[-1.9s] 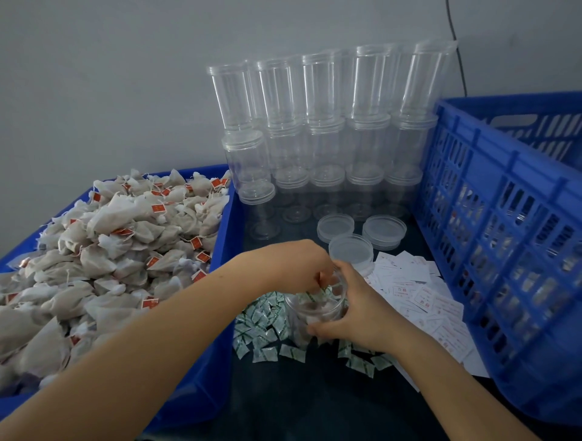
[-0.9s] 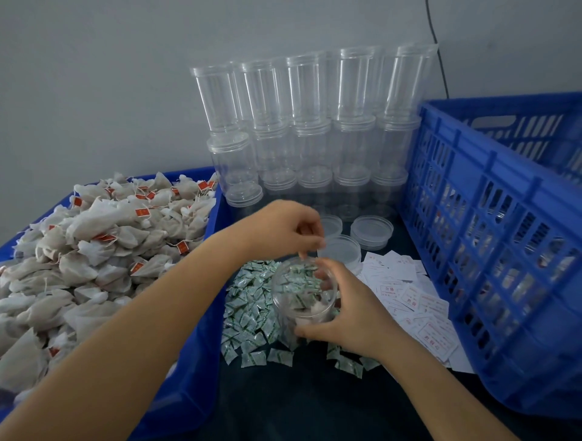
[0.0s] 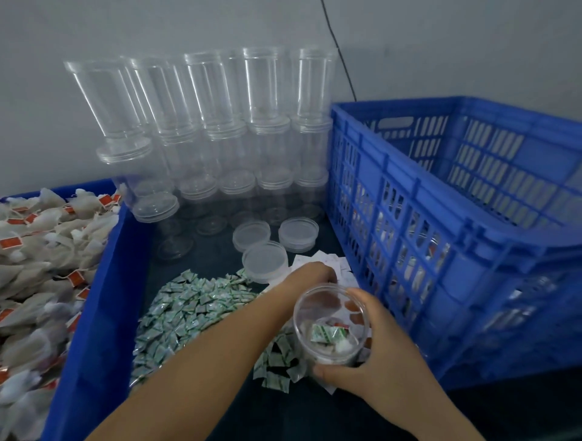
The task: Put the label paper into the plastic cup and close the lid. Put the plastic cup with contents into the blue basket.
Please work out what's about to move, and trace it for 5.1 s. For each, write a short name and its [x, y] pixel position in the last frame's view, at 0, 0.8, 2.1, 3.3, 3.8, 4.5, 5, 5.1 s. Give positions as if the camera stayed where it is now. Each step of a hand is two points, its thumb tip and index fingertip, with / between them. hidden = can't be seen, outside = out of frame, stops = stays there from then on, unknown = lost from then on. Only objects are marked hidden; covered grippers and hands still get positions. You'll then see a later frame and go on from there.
clear plastic cup: [329, 332] [326, 313] [323, 318] [342, 123] [501, 134] [444, 214] stops
small green packet: [327, 334] [326, 314] hidden hidden hidden hidden hidden hidden
white label paper: hidden [318, 246] [323, 310] [341, 102] [490, 129] [437, 219] hidden hidden
left hand: [336, 295]/[332, 287] [310, 234]/[314, 237] [313, 286]/[311, 284] [289, 390]/[306, 338] [297, 358]/[313, 330] [372, 258]/[372, 245] [362, 257]/[361, 242] [358, 260]/[357, 242]
right hand: [317, 379]/[335, 280] [309, 348]/[338, 268] [302, 344]/[339, 248] [310, 67]/[315, 5] [483, 112]/[489, 85] [426, 209]/[437, 197] [414, 216]/[431, 200] [414, 208]/[429, 183]

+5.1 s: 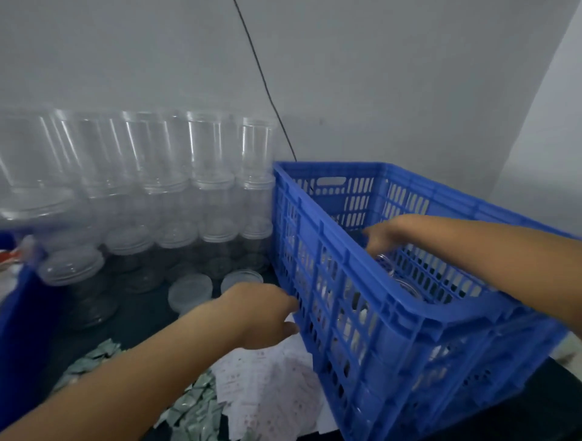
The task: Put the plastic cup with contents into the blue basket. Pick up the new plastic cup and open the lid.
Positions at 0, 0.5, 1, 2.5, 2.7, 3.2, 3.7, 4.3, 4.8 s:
clear plastic cup: [53, 228] [53, 228] [53, 228] [126, 293] [136, 312] [142, 318] [129, 341] [89, 302] [88, 304]
clear plastic lid: [36, 202] [36, 202] [36, 202] [161, 298] [169, 318] [163, 310] [128, 296] [164, 229] [186, 282]
left hand: [301, 321]/[300, 300] [225, 344]/[221, 333] [92, 346]/[99, 346] [90, 348]/[118, 292] [113, 350]/[135, 304] [132, 361]/[112, 282] [80, 368]/[132, 314] [15, 334]/[87, 288] [91, 339]/[55, 276]
right hand: [351, 261]/[363, 237] [258, 123]/[273, 104] outside/[35, 111] [142, 267]/[126, 322] [143, 301]/[126, 345] [132, 279]/[141, 300] [105, 307]/[87, 289] [157, 236]/[173, 194] [169, 284]/[199, 265]

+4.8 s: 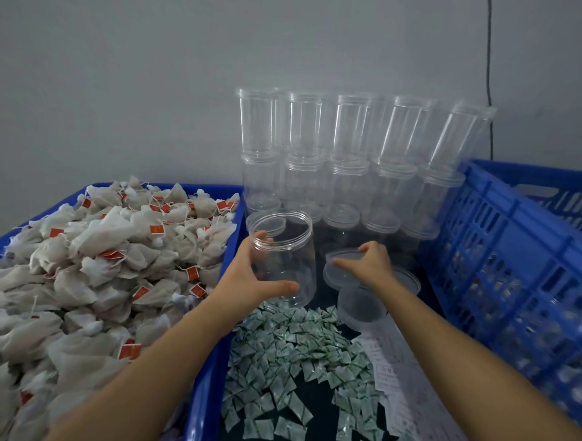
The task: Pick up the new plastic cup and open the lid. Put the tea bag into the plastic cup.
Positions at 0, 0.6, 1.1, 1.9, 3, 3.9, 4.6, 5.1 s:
clear plastic cup: [284, 258] [290, 263] [292, 278] [253, 353] [257, 361] [262, 366] [260, 359] [260, 359]
white tea bag: hidden hidden hidden hidden [173, 211] [275, 339] [264, 357] [263, 357]
left hand: [301, 290]/[273, 230] [305, 294]/[281, 241] [272, 314]/[275, 263] [125, 244]/[113, 214] [187, 212]/[190, 216] [285, 319]/[286, 325] [271, 302]/[272, 301] [155, 243]/[156, 216]
right hand: [331, 260]/[357, 250] [316, 226]/[327, 218] [272, 310]/[298, 245] [231, 395]/[267, 302] [234, 393]/[270, 309] [238, 382]/[263, 310] [235, 388]/[268, 306] [236, 396]/[272, 310]

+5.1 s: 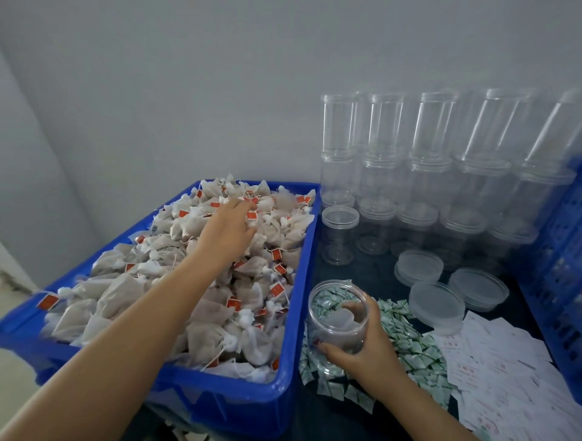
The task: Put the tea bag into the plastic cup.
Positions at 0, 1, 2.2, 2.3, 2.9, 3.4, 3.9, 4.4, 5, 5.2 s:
white tea bag: hidden hidden [350, 316] [353, 318] [344, 336] [342, 335] [340, 334] [341, 328] stops
left hand: [253, 224]/[254, 203] [240, 248]/[241, 232] [347, 309]/[348, 308] [347, 304]/[350, 308] [352, 314]/[351, 320] unknown

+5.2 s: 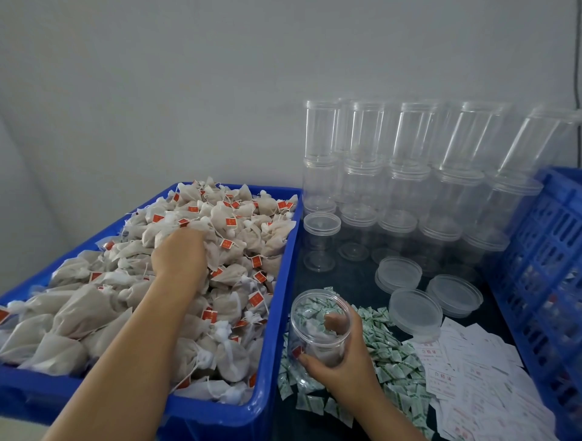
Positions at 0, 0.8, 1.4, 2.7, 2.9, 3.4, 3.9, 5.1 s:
clear plastic cup: [319, 336] [318, 337] [321, 341] [318, 349] [319, 336] stops
white tea bag: [193, 227] [303, 278] [325, 327] [319, 347] [319, 341] [318, 341] [319, 342] hidden
left hand: [189, 256]/[191, 246] [312, 270]/[304, 273] [321, 309]/[331, 311] [340, 315]/[331, 318] [301, 250]/[301, 254] [245, 271]/[242, 274] [250, 288]/[251, 271] [325, 308]/[323, 301]

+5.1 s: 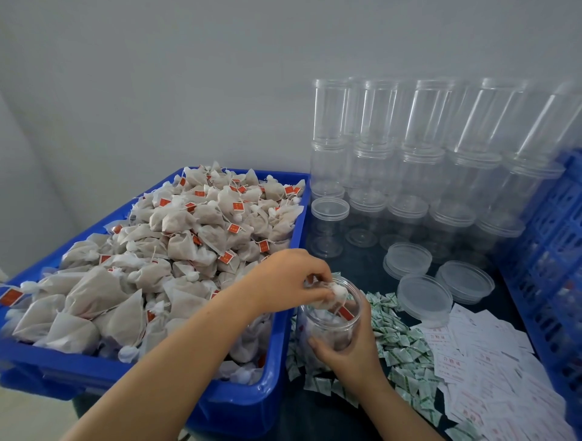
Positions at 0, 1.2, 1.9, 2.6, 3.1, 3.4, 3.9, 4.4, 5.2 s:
clear plastic cup: [328, 322] [328, 319] [328, 319] [328, 319] [328, 319] [328, 320] [328, 323] [329, 323] [340, 311]
white tea bag: [333, 296] [332, 323] [333, 322] [333, 322] [333, 321] [333, 323] hidden hidden hidden
white tea bag: hidden hidden hidden hidden [291, 234] [329, 263] [338, 294] [332, 311] [341, 304]
left hand: [334, 291]/[332, 284] [319, 263]/[325, 253] [269, 283]/[267, 270] [261, 266]/[261, 264] [296, 223]/[284, 230] [338, 265]/[332, 259] [337, 301]/[337, 296] [343, 299]/[347, 297] [323, 243]/[329, 243]
right hand: [306, 338]/[336, 283] [309, 344]/[338, 288] [307, 344]/[337, 286] [306, 343]/[337, 285] [307, 343]/[337, 286] [309, 344]/[340, 286] [309, 341]/[340, 280] [307, 339]/[339, 284] [322, 342]/[350, 278]

